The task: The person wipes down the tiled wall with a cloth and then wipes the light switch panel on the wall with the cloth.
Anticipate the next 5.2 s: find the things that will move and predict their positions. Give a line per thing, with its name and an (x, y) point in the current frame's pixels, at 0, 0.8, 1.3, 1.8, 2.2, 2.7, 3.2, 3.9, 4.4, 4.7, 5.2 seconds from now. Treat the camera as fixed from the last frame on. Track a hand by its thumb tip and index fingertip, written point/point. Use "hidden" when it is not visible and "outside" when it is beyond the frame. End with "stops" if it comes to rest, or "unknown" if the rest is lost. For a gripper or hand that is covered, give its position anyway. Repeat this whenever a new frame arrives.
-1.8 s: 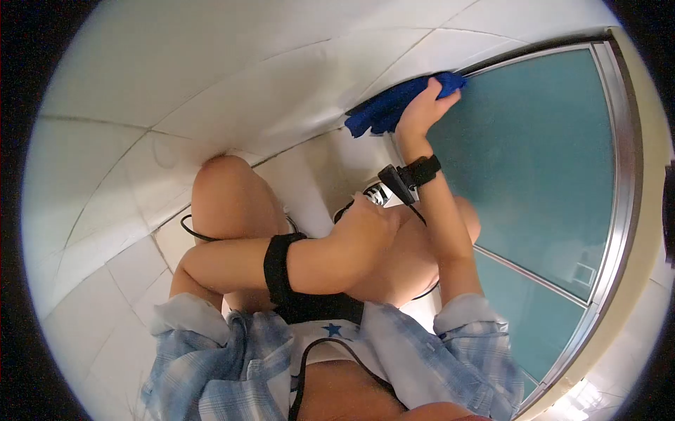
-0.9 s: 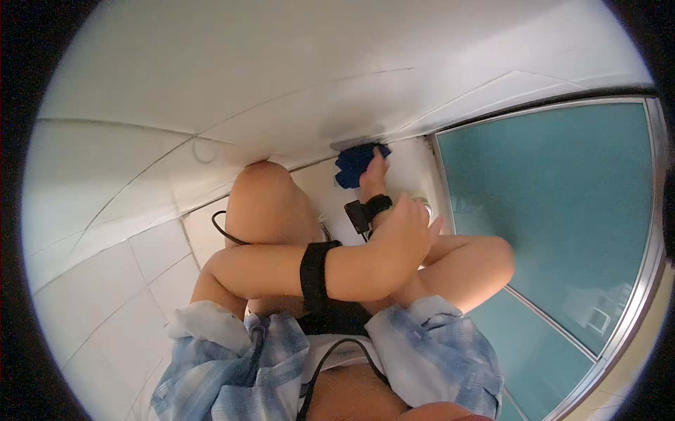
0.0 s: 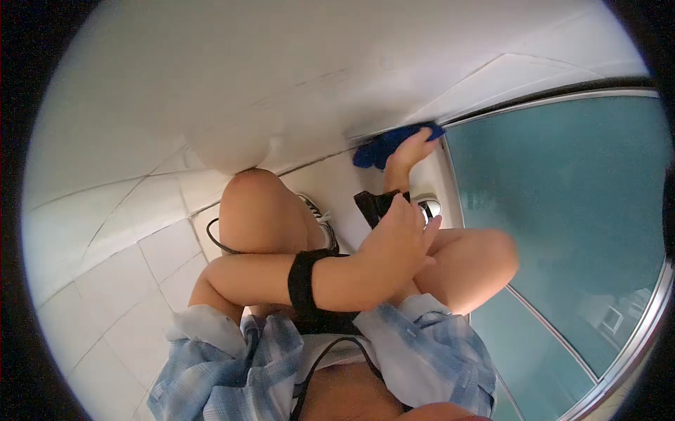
blue cleaning cloth: (391, 142) (380, 150) (395, 136) (323, 164) (419, 135) (450, 218) (466, 208) (443, 195) (414, 244) (434, 196) (498, 161)
left hand: (427, 258)/(431, 217) (408, 238)/(424, 207) (406, 231)/(411, 211) (422, 224)/(420, 217) (447, 239)/(457, 230) (439, 163)/(454, 142) (455, 242)/(464, 163) (462, 189)/(445, 172) (443, 201)/(455, 189) (431, 171)/(441, 144) (420, 198)/(437, 152)
right hand: (426, 126)/(434, 121) (405, 132)/(410, 130) (424, 124)/(442, 122) (324, 156)/(325, 147) (431, 160)/(426, 130) (505, 201)/(490, 160) (495, 206)/(481, 161) (472, 182)/(459, 168) (457, 234)/(422, 171) (454, 181)/(427, 148) (577, 98)/(597, 95)

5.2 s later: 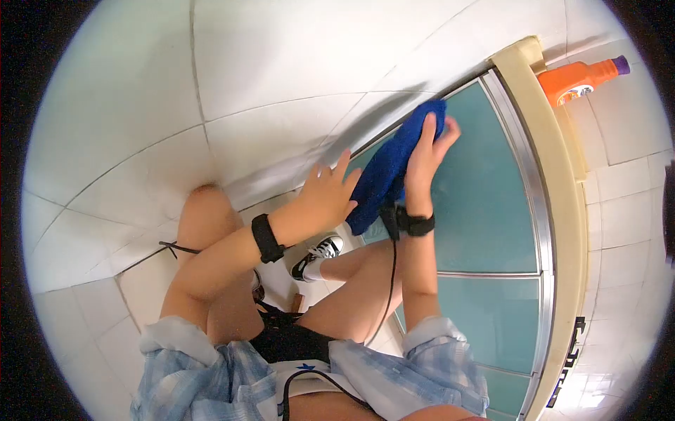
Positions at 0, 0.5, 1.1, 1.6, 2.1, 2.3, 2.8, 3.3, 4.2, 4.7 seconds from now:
blue cleaning cloth: (395, 161) (362, 149) (363, 116) (370, 119) (335, 121) (337, 118) (338, 122) (298, 134) (365, 129) (328, 122)
left hand: (349, 201)/(357, 169) (335, 214)/(346, 184) (333, 238)/(343, 214) (336, 236)/(347, 211) (335, 239)/(336, 221) (336, 238)/(337, 221) (341, 241)/(338, 223) (329, 239)/(335, 227) (330, 226)/(339, 203) (330, 237)/(344, 213)
right hand: (432, 115)/(446, 112) (401, 115)/(404, 121) (382, 94)/(393, 91) (401, 82)/(406, 88) (351, 88)/(366, 76) (349, 89)/(363, 73) (356, 87)/(369, 74) (287, 143)/(294, 121) (435, 81)/(425, 85) (323, 106)/(344, 93)

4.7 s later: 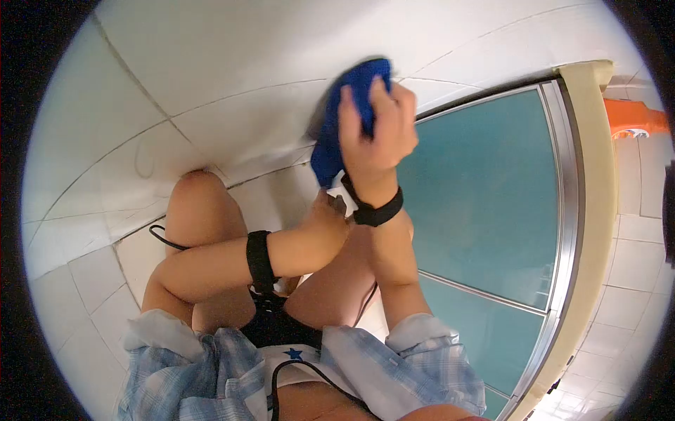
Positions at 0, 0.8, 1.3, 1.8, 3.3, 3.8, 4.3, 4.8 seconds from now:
blue cleaning cloth: (344, 114) (359, 143) (396, 131) (385, 132) (368, 126) (346, 135) (317, 136) (292, 149)
left hand: (334, 236)/(354, 210) (337, 241)/(353, 209) (335, 237)/(359, 206) (336, 237)/(359, 210) (334, 218)/(346, 193) (333, 226)/(342, 206) (335, 222)/(339, 204) (325, 239)/(340, 215)
right hand: (340, 90)/(370, 76) (390, 92)/(403, 84) (468, 91)/(461, 95) (440, 88)/(439, 95) (427, 79)/(412, 83) (412, 76)/(413, 82) (344, 88)/(367, 70) (309, 118)/(297, 97)

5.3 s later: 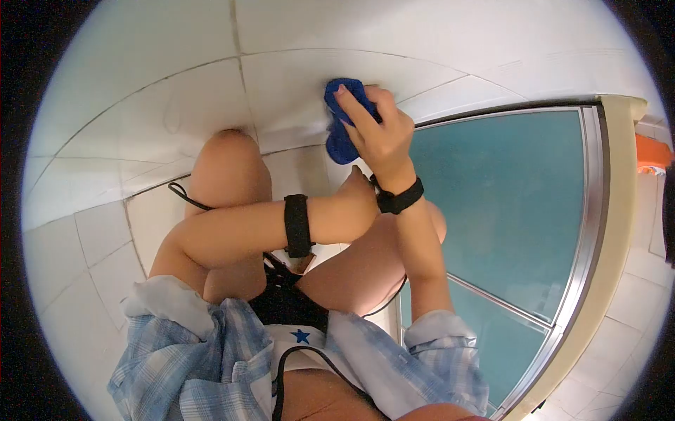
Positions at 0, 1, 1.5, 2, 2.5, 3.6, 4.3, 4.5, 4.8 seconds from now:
blue cleaning cloth: (344, 116) (371, 115) (430, 120) (403, 133) (396, 146) (365, 146) (387, 130) (376, 145) (409, 124)
left hand: (352, 220)/(363, 204) (361, 212)/(374, 193) (361, 211)/(383, 188) (362, 209)/(380, 186) (363, 207)/(381, 184) (361, 207)/(376, 183) (367, 217)/(386, 191) (363, 209)/(382, 190) (362, 213)/(380, 190)
right hand: (348, 114)/(337, 87) (365, 99)/(385, 90) (480, 97)/(485, 105) (462, 91)/(478, 97) (418, 117)/(427, 124) (364, 125)/(376, 121) (384, 111)/(398, 108) (370, 122)/(381, 119) (439, 88)/(454, 91)

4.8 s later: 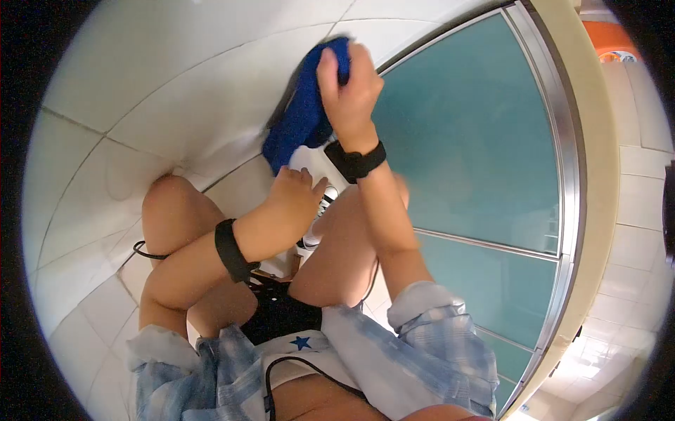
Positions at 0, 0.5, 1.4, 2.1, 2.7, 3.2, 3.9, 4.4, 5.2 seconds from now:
blue cleaning cloth: (304, 103) (322, 95) (333, 89) (334, 115) (303, 116) (327, 113) (334, 145) (377, 197) (427, 169)
left hand: (311, 205)/(321, 176) (312, 205)/(323, 175) (311, 207)/(326, 177) (309, 204)/(320, 175) (304, 195)/(310, 168) (306, 195)/(311, 169) (322, 191)/(317, 172) (367, 241)/(377, 213) (372, 157)/(392, 117)
right hand: (320, 52)/(339, 48) (365, 40)/(376, 38) (357, 39)/(372, 36) (362, 67)/(371, 72) (333, 61)/(344, 63) (350, 64)/(361, 69) (340, 113)/(354, 102) (397, 196)/(402, 190) (493, 236)/(516, 220)

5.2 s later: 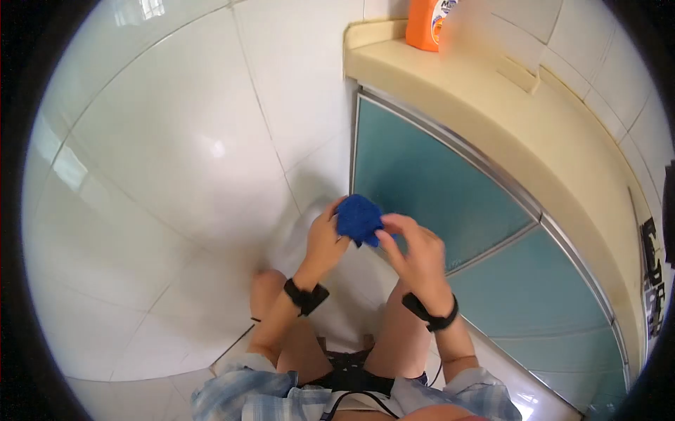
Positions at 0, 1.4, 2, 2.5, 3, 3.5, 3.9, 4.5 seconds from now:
right hand: (381, 232)/(389, 218) outside unknown

